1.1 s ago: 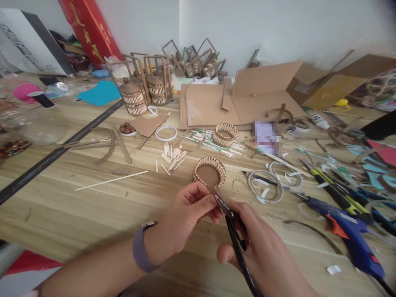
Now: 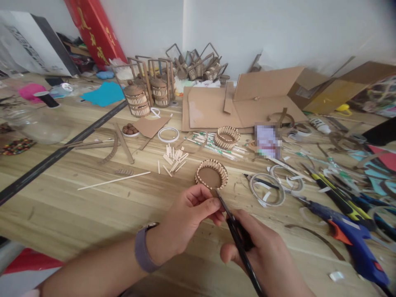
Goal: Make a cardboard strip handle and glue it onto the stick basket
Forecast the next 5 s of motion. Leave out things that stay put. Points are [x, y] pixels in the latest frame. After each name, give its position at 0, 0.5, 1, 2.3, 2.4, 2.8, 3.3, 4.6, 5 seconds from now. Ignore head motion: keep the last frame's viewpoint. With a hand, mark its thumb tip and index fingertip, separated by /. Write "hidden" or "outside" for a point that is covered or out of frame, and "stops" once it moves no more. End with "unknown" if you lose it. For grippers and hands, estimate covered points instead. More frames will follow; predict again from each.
black scissors: [235, 231] [236, 232] [253, 234] [318, 250] stops
short cardboard strip: [214, 194] [217, 202] [221, 207] [240, 243] [239, 241] [228, 220] [227, 218] [231, 224] [229, 230]
white double-sided tape roll: [267, 190] [267, 190] [267, 190] [274, 176] [255, 188] [241, 196] [242, 196] [274, 254] [249, 257]
left hand: [227, 199]/[215, 207] [231, 205]/[218, 211] [231, 208]/[216, 214] [236, 240]/[243, 242] [236, 237]/[240, 238] [231, 208]/[230, 217] [232, 208]/[232, 223] [229, 236]/[225, 226] [234, 243]/[231, 230]
right hand: [215, 240]/[225, 227] [217, 242]/[223, 229] [228, 238]/[237, 233] [273, 194]/[272, 197] [253, 205]/[253, 206] [235, 216]/[234, 217] [236, 218]/[233, 219] [264, 232]/[268, 245] [235, 235]/[241, 249]

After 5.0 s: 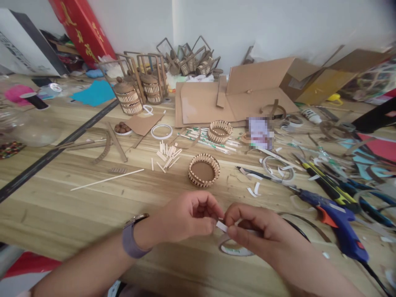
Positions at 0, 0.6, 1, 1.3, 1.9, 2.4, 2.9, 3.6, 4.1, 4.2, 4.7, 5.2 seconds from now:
short cardboard strip: [218, 220] [218, 208] [217, 206] [217, 212] [217, 217] [216, 217] hidden hidden [218, 219] [218, 219] [220, 220] [216, 217]
white double-sided tape roll: [238, 244] [232, 236] [229, 236] [233, 242] [234, 241] [234, 238] [233, 237] [239, 236] [242, 231] [243, 233] [246, 233] [248, 226]
left hand: [223, 231]/[221, 219] [224, 215]/[225, 199] [225, 212]/[224, 204] [226, 220]/[233, 213] [228, 226]/[235, 220] [227, 226]/[237, 220] [220, 219]/[230, 219] [206, 221]/[221, 223] [206, 215]/[215, 216] [208, 215]/[214, 216] [217, 216]/[223, 221] [216, 221]/[217, 230]
right hand: [224, 224]/[230, 237] [225, 212]/[224, 222] [225, 213]/[225, 224] [223, 217]/[221, 227] [219, 219]/[223, 231] [218, 217]/[221, 230] [214, 217]/[220, 229] [225, 219]/[216, 218] [225, 220]/[222, 228] [225, 221]/[223, 230] [228, 221]/[227, 229] [230, 217]/[222, 222]

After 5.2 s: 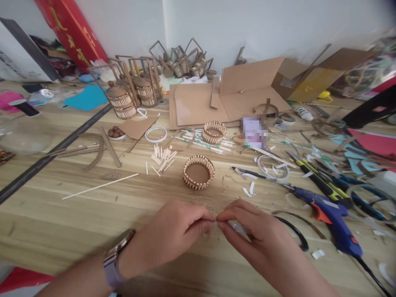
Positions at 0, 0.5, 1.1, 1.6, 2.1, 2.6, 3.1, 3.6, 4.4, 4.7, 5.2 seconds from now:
short cardboard strip: [210, 220] [205, 216] [202, 216] [204, 210] [205, 203] [208, 205] [212, 213] [211, 212] [213, 213] [211, 214] [210, 215]
white double-sided tape roll: [239, 229] [236, 221] [234, 222] [242, 218] [280, 183] [269, 202] stops
left hand: [210, 224]/[212, 233] [201, 220]/[202, 227] [202, 218]/[205, 221] [191, 190]/[191, 198] [209, 201]/[205, 207] [216, 203]/[213, 204] [210, 212]/[214, 206] [206, 209]/[208, 219] [214, 217]/[210, 217] [213, 219]/[207, 218] [207, 223]/[204, 223]
right hand: [224, 220]/[216, 225] [229, 216]/[215, 191] [228, 223]/[212, 207] [238, 246]/[224, 253] [271, 176]/[274, 177] [232, 192]/[232, 189] [216, 210]/[217, 223] [218, 212]/[216, 224] [216, 211]/[218, 224] [216, 211]/[217, 218] [215, 212]/[211, 216]

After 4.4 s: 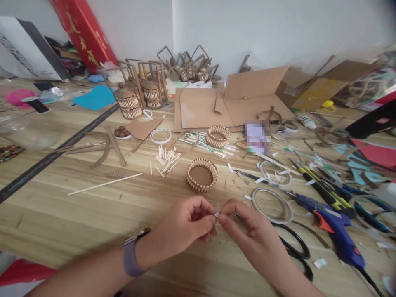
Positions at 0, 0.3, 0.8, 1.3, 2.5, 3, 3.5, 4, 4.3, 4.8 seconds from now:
short cardboard strip: [216, 215] [214, 216] [213, 217] [213, 219] [216, 221] [216, 223] [216, 224] [209, 201] [210, 203] [210, 205]
left hand: [217, 219]/[213, 220] [216, 221]/[210, 220] [209, 225]/[207, 225] [208, 223]/[206, 229] [213, 227]/[209, 228] [213, 228]/[210, 230] [214, 231]/[209, 231] [207, 202]/[196, 203] [207, 202]/[199, 206] [208, 203]/[202, 208]
right hand: [219, 213]/[221, 227] [219, 214]/[220, 221] [219, 214]/[215, 218] [222, 214]/[215, 217] [221, 217]/[218, 222] [223, 216]/[217, 222] [222, 217]/[219, 226] [278, 180]/[279, 195] [288, 177]/[285, 182] [220, 205]/[219, 210]

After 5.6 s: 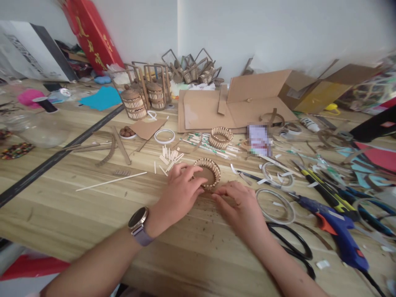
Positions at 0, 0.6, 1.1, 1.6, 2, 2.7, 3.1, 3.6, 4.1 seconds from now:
left hand: [201, 186]/[206, 183] [202, 186]/[206, 186] [201, 184]/[206, 188] [202, 184]/[207, 188] [203, 185]/[207, 189] [201, 187]/[206, 192] [202, 191]/[209, 193] stops
right hand: [214, 195]/[213, 198] [214, 193]/[213, 196] [214, 191]/[213, 195] [217, 188]/[214, 191] [215, 185]/[221, 193] [217, 186]/[212, 187] [216, 188]/[212, 191] [218, 189]/[209, 188] [218, 189]/[211, 191]

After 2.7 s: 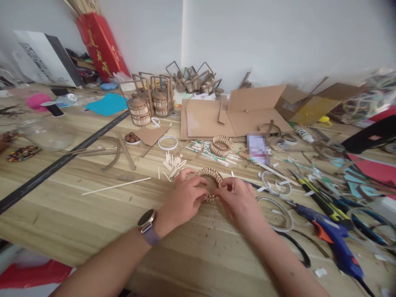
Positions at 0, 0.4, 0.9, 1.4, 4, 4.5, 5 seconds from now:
large cardboard sheet: [206, 120] [206, 120] [206, 120] [206, 120] hidden [206, 74] outside

